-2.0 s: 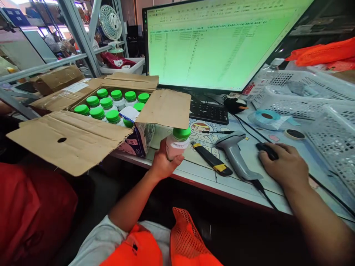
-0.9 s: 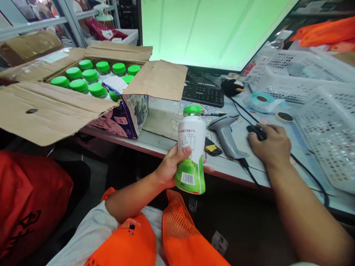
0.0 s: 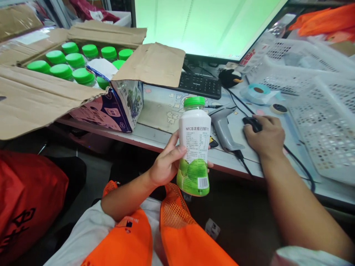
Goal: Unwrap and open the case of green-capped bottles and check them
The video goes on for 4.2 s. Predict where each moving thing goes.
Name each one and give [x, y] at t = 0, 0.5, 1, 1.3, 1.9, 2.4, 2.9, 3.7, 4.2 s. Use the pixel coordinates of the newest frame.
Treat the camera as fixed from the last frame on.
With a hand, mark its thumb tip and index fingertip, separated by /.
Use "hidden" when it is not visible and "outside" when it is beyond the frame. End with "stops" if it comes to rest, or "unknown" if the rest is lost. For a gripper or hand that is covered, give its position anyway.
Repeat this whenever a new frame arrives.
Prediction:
white bottle with green cap: [194, 146] [191, 142] [191, 142] [190, 142] [190, 141] [177, 123] [172, 128] stops
left hand: [188, 146]/[193, 134] [186, 144]/[187, 128] [186, 144]/[185, 129] [187, 146]/[188, 132] [186, 143]/[191, 136] [176, 136]/[165, 114] [174, 139]/[164, 120] [172, 138]/[164, 122] [173, 136]/[164, 121]
right hand: [246, 124]/[253, 116] [245, 124]/[253, 116] [246, 124]/[253, 116] [246, 124]/[253, 116] [246, 124]/[251, 116] [237, 91]/[234, 86] [217, 85]/[213, 83] [218, 87]/[219, 72] [261, 125]/[265, 117]

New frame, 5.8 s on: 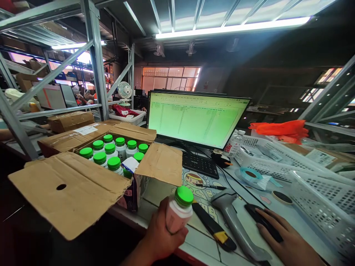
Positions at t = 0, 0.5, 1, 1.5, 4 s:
white bottle with green cap: [179, 211] [179, 211] outside [131, 126] hidden
left hand: [182, 230]/[171, 199] [184, 232]/[173, 200] outside/[153, 222] [88, 263]/[98, 249] unknown
right hand: [257, 225]/[252, 207] [268, 221]/[262, 197] [175, 259]/[161, 247] [125, 95]/[136, 101] unknown

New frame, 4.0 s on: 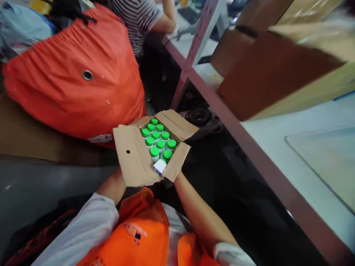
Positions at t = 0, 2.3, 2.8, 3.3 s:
open cardboard case of green-capped bottles: hidden [156, 153] [175, 166] [175, 166]

